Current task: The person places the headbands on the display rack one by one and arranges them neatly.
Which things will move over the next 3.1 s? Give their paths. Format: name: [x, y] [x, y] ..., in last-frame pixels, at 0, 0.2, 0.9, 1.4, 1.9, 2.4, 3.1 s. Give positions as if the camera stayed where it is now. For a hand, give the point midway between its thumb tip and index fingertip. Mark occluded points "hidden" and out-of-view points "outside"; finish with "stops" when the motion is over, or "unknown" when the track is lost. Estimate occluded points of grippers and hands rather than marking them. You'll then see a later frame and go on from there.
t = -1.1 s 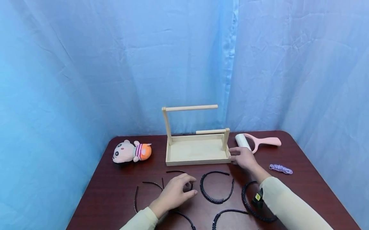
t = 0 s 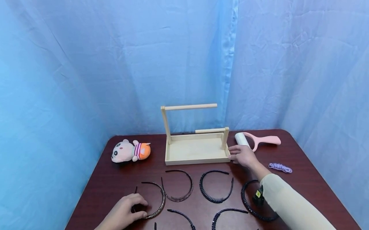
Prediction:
gold rhinestone headband: [156, 214] [155, 213] [155, 208] [149, 194] [137, 181] [145, 162] [169, 136]
left hand: [151, 208] [152, 211] [149, 212] [147, 205] [143, 195] [152, 175] [175, 146]

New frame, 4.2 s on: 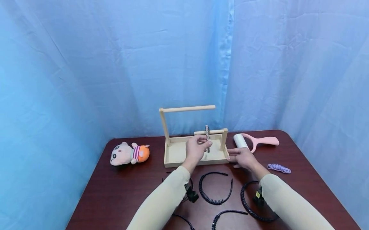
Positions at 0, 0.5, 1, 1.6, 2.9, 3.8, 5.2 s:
gold rhinestone headband: [208, 134] [218, 132] [221, 133] stops
pink rhinestone headband: [183, 201] [183, 201] [183, 201] [183, 201] [183, 201] [180, 201] [166, 176]
left hand: [212, 140] [223, 136] [225, 137] [222, 137] [173, 187] [173, 195] [161, 189]

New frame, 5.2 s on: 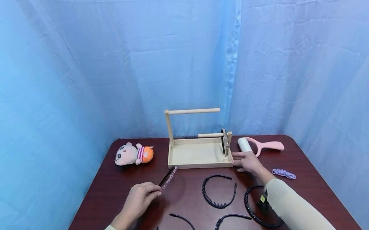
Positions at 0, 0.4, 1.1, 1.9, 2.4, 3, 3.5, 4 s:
pink rhinestone headband: [170, 178] [169, 170] [175, 153] [189, 136] [208, 134] [219, 138] [221, 138] [222, 138]
left hand: [165, 190] [170, 184] [178, 170] [193, 148] [212, 147] [223, 149] [225, 150] [213, 150]

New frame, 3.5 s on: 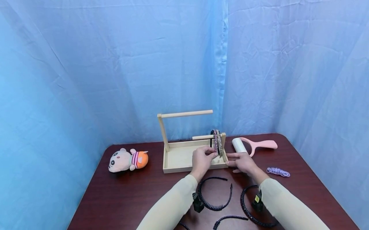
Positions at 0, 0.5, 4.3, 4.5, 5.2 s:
dark navy toothed headband: [184, 226] [184, 226] [184, 222] [181, 217] [180, 190]
left hand: [220, 151] [208, 151] outside outside [179, 208]

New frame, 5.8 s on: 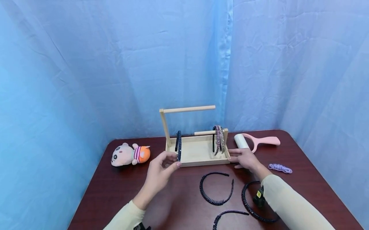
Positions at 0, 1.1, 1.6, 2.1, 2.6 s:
dark navy toothed headband: [179, 143] [209, 130] [213, 134] [213, 134] [216, 137]
left hand: [183, 159] [212, 139] [216, 142] [217, 143] [212, 142]

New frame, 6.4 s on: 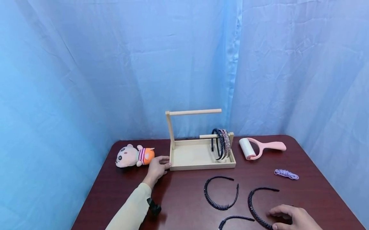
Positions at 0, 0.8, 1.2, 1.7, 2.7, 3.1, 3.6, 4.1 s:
thick black beaded headband: [257, 218] [259, 213] [257, 213] [257, 214] [265, 177] [263, 153] [249, 123] [231, 107]
right hand: [273, 217] [273, 222] [272, 221] [273, 224] [275, 191] [271, 169] [254, 139] [235, 119]

